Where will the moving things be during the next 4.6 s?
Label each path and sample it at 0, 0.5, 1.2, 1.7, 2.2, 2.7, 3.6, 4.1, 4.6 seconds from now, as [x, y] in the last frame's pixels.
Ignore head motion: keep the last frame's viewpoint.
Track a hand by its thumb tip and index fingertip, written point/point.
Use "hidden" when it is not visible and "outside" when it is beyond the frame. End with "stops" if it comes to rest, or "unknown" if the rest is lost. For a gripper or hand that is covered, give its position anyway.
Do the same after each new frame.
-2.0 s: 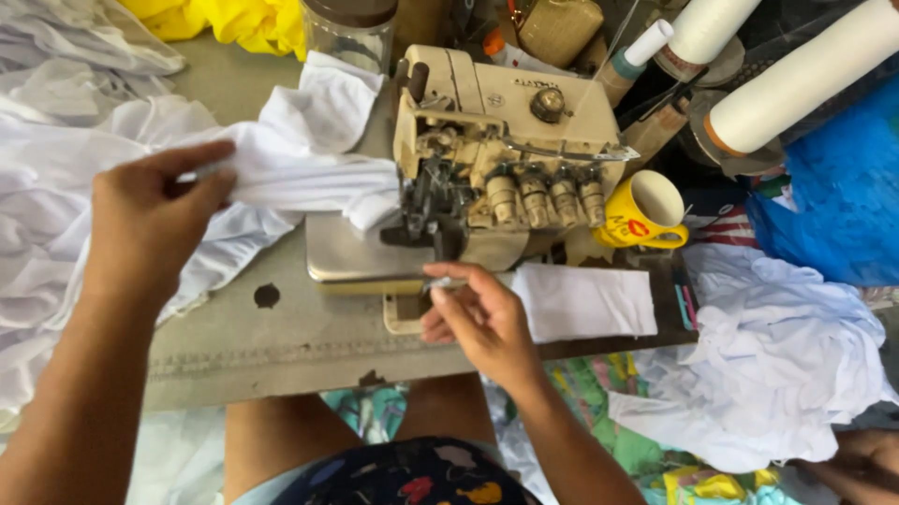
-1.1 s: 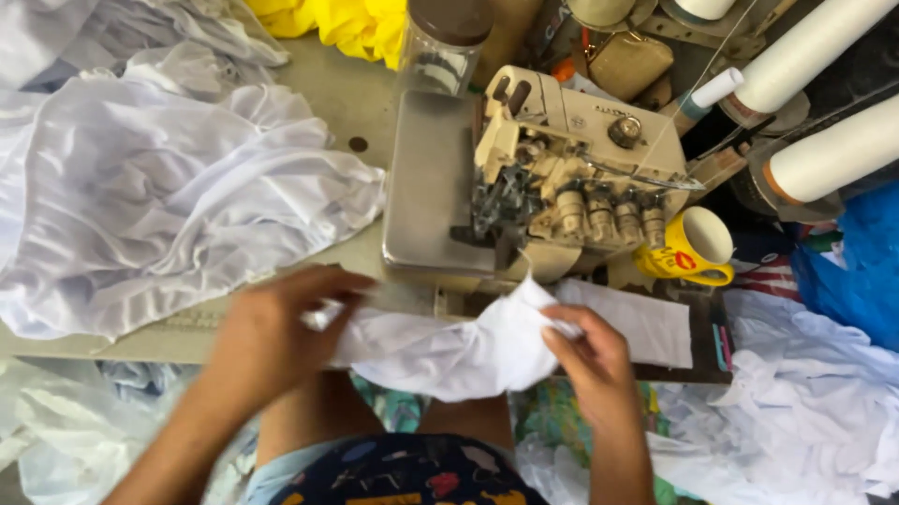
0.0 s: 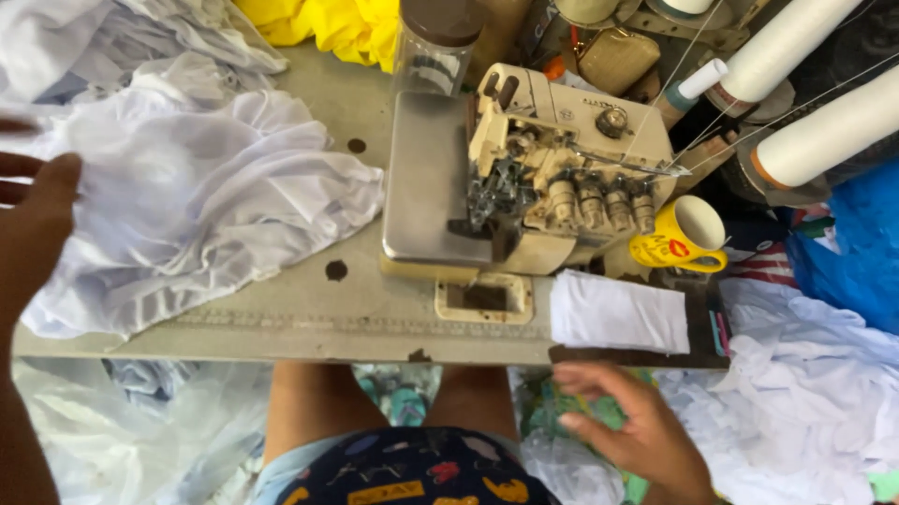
white garment piece with cuffs: hidden hidden [425, 307] [536, 253] [476, 389] [484, 353] [462, 341] [439, 327] [434, 307]
crumpled white garment piece: hidden hidden [350, 369] [354, 392] [333, 248] stops
left hand: [82, 158]/[48, 152] [137, 221]/[183, 186] [450, 267]/[424, 274] [457, 228]/[511, 194] [474, 328]/[483, 309] [407, 365]/[443, 354] [503, 316]/[490, 307] [445, 280]/[427, 272] [441, 212]/[416, 214]
right hand: [566, 420]/[561, 371] [447, 441]/[430, 400] [466, 271]/[472, 248] [770, 258]/[784, 196] [543, 333]/[566, 319] [546, 299]/[545, 292] [509, 315]/[498, 310] [504, 279]/[496, 272] [491, 224]/[494, 227]

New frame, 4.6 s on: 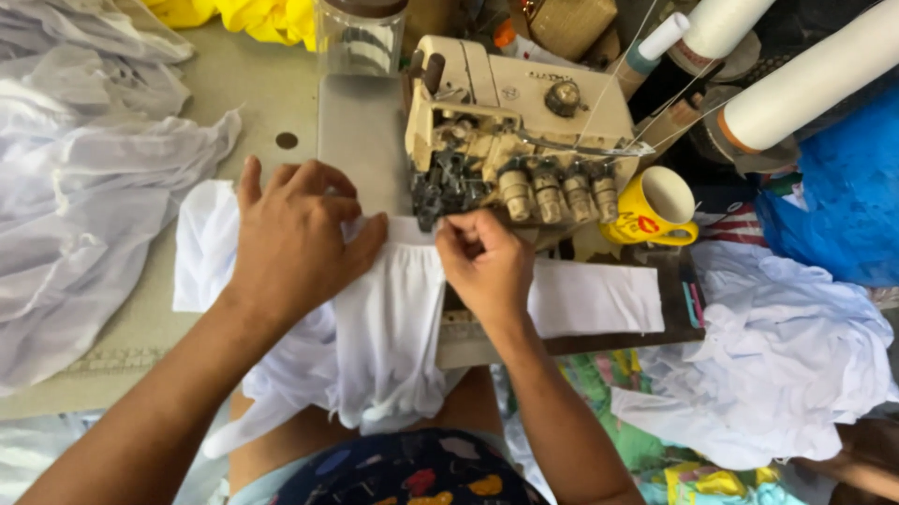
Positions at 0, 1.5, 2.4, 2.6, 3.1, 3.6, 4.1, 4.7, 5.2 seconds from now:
white garment piece with cuffs: [389, 325] [396, 342] [394, 292] [386, 269] [378, 239] [386, 253] [392, 252] [399, 255] [377, 250]
left hand: [385, 219]/[359, 221] [443, 411]/[442, 384] [392, 217]/[395, 190] [375, 174]/[374, 150] [402, 352]/[379, 333] [467, 433]/[484, 407] [484, 462]/[492, 415] [367, 294]/[298, 280] [316, 244]/[321, 225]
right hand: [444, 225]/[448, 228] [438, 431]/[441, 424] [442, 323]/[440, 317] [440, 261]/[446, 277] [464, 291]/[471, 308] [479, 407]/[491, 338] [500, 413]/[507, 344] [533, 384]/[551, 352] [453, 423]/[453, 419]

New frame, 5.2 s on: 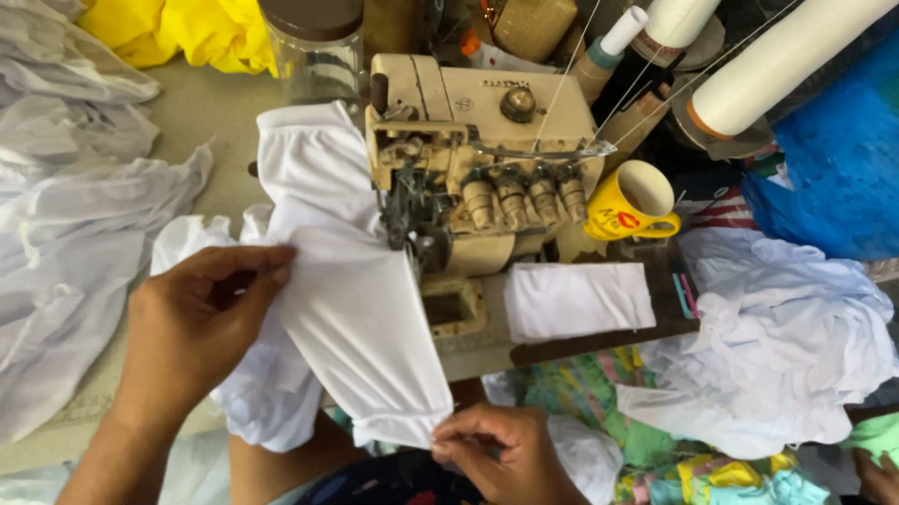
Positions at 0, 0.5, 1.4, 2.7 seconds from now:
white garment piece with cuffs: [344, 274] [326, 217] [361, 368] hidden
crumpled white garment piece: [260, 358] [260, 358] [260, 358] [239, 344]
left hand: [280, 273]/[284, 254] [251, 178]/[255, 159] [361, 474]/[385, 466] [170, 306]/[166, 303]
right hand: [436, 442]/[435, 437] [397, 345]/[397, 337] [397, 320]/[396, 324] [610, 425]/[608, 376]

